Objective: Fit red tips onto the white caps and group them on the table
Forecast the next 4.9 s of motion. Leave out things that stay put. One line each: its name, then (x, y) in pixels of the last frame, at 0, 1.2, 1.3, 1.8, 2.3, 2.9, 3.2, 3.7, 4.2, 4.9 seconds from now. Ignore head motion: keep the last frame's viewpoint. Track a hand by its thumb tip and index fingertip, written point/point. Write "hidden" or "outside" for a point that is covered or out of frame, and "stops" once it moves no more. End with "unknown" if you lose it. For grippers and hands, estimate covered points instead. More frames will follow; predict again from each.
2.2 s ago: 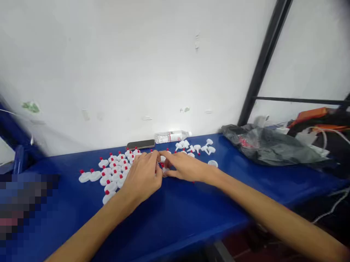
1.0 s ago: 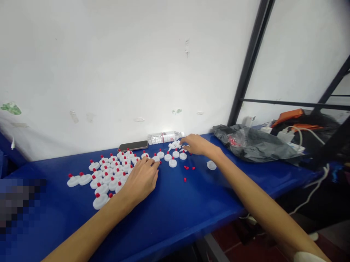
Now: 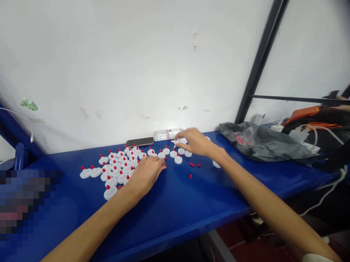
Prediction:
small white nozzle cap: (177, 142) (164, 153) (164, 152) (163, 152) (162, 153) (164, 147) (168, 157) (164, 174) hidden hidden
small red tip: (165, 164) (160, 153) (160, 153) (158, 153) (158, 152) (158, 150) (161, 155) (161, 169) hidden hidden
left hand: (165, 166)/(162, 170) (157, 155)/(159, 155) (158, 155)/(160, 154) (157, 153)/(158, 157) (155, 156)/(154, 163) (159, 152)/(161, 153) (164, 156)/(162, 162) (164, 169)/(158, 178) (155, 171)/(160, 172) (165, 168)/(167, 171)
right hand: (176, 144)/(175, 142) (165, 158)/(160, 150) (164, 157)/(160, 149) (164, 157)/(159, 147) (163, 159)/(158, 150) (166, 152)/(158, 144) (175, 135)/(173, 138) (180, 140)/(174, 140) (181, 144)/(174, 145) (182, 142)/(173, 142)

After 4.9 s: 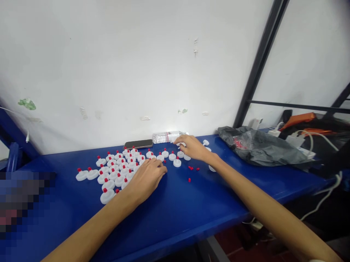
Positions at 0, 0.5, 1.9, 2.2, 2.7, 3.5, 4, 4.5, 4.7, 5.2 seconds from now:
small white nozzle cap: (181, 144) (179, 142) (166, 153) (165, 153) (164, 156) (162, 160) hidden hidden hidden hidden
left hand: (163, 171)/(165, 175) (168, 172)/(167, 174) (161, 156)/(163, 151) (159, 156)/(159, 156) (156, 157)/(157, 164) (157, 150)/(160, 149) (155, 154)/(155, 163) (168, 173)/(166, 167) (159, 171)/(161, 171) (156, 167)/(158, 166)
right hand: (182, 145)/(173, 145) (175, 144)/(169, 135) (168, 156)/(164, 153) (168, 156)/(161, 151) (166, 160)/(159, 153) (162, 167)/(154, 152) (157, 187)/(154, 178) (190, 144)/(184, 143) (191, 147)/(187, 147) (192, 148)/(189, 148)

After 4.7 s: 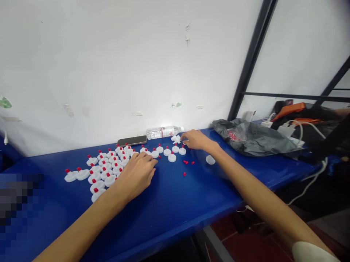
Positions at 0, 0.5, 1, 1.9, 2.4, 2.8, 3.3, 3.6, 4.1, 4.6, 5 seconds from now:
small white nozzle cap: hidden (184, 144) (186, 145) (173, 152) (171, 142) (160, 151) (160, 151) (159, 153) (164, 149) (155, 167) hidden
small red tip: hidden hidden hidden (153, 158) (153, 159) (154, 154) (153, 153) (151, 155) (158, 150) hidden hidden
left hand: (153, 168)/(156, 167) (151, 163)/(153, 162) (156, 166)/(155, 168) (152, 159)/(152, 160) (153, 160)/(153, 161) (154, 157)/(153, 157) (152, 154)/(154, 159) (146, 154)/(152, 161) (157, 152)/(161, 148) (151, 163)/(154, 166) (157, 167)/(162, 159)
right hand: (186, 142)/(182, 141) (187, 142)/(184, 142) (187, 142)/(186, 144) (174, 156)/(172, 152) (171, 147)/(175, 145) (163, 159)/(165, 149) (162, 160)/(163, 150) (161, 161)/(162, 152) (167, 151)/(163, 145) (201, 153)/(205, 150) (206, 160)/(210, 155)

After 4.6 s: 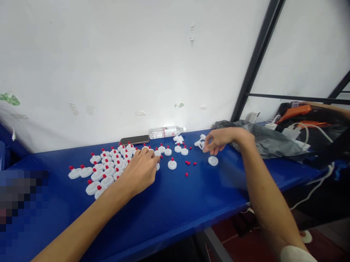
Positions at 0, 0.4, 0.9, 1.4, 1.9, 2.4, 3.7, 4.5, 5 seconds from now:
wide white cap: (213, 161) (213, 161) (211, 161) (199, 154) (179, 141) (164, 148) (162, 152) (166, 148) (167, 153)
small red tip: hidden hidden hidden hidden (160, 147) (157, 148) (154, 153) (162, 148) (165, 147)
left hand: (153, 163)/(156, 166) (159, 166)/(164, 159) (160, 167)/(166, 161) (154, 166)/(165, 168) (153, 151)/(161, 148) (157, 149)/(158, 147) (142, 158)/(153, 157) (157, 151)/(158, 143) (158, 158)/(163, 158)
right hand: (204, 154)/(208, 151) (209, 161)/(213, 156) (206, 164)/(205, 154) (193, 155)/(194, 151) (176, 149)/(172, 135) (159, 157)/(155, 142) (156, 160)/(156, 151) (162, 151)/(157, 141) (161, 155)/(162, 154)

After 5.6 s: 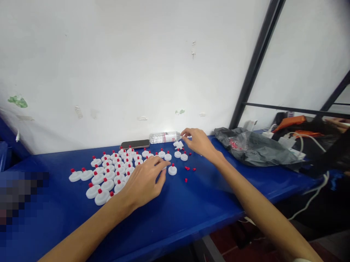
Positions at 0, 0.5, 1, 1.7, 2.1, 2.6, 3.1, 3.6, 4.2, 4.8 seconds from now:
small white nozzle cap: hidden (193, 151) (191, 146) (167, 139) (166, 140) (165, 144) (162, 150) (161, 151) (166, 163) (162, 170)
small white nozzle cap: hidden hidden hidden hidden hidden (203, 154) (203, 154) (203, 154) (203, 154) (200, 146)
small red tip: (186, 180) (186, 180) (186, 180) (160, 143) (160, 145) (160, 146) (157, 151) hidden hidden hidden
left hand: (164, 169)/(171, 165) (172, 177)/(174, 167) (189, 182)/(190, 175) (165, 143)/(164, 142) (163, 144)/(163, 144) (162, 147)/(162, 148) (152, 151)/(156, 159) (150, 151)/(153, 160) (163, 161)/(151, 172) (160, 173)/(151, 178)
right hand: (184, 137)/(181, 136) (194, 150)/(194, 148) (191, 140)/(193, 142) (168, 138)/(165, 132) (167, 139)/(163, 137) (165, 144)/(160, 140) (162, 153)/(158, 145) (159, 154)/(157, 145) (180, 131)/(182, 139) (194, 141)/(198, 145)

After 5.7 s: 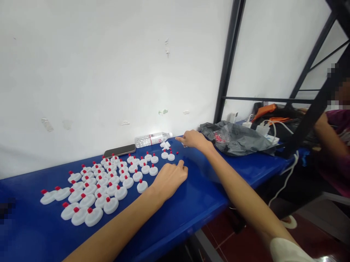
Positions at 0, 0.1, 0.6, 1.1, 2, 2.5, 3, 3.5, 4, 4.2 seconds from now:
small white nozzle cap: (184, 145) (184, 145) (160, 147) (157, 147) (156, 152) (157, 153) (156, 151) (154, 148) hidden hidden
small red tip: (163, 158) (161, 156) (150, 148) (152, 148) (152, 153) hidden hidden hidden hidden hidden
left hand: (174, 173)/(180, 174) (174, 171)/(180, 171) (151, 151)/(154, 147) (153, 149)/(154, 150) (145, 157)/(152, 159) (142, 159)/(151, 159) (146, 163)/(154, 159) (151, 148)/(152, 155) (153, 147)/(146, 164) (156, 149)/(148, 166)
right hand: (175, 139)/(185, 146) (174, 138)/(184, 145) (158, 152)/(157, 148) (156, 154)/(152, 144) (156, 161)/(157, 150) (156, 161)/(155, 150) (155, 160)/(156, 153) (153, 133)/(155, 155) (151, 142)/(165, 156) (157, 144)/(164, 158)

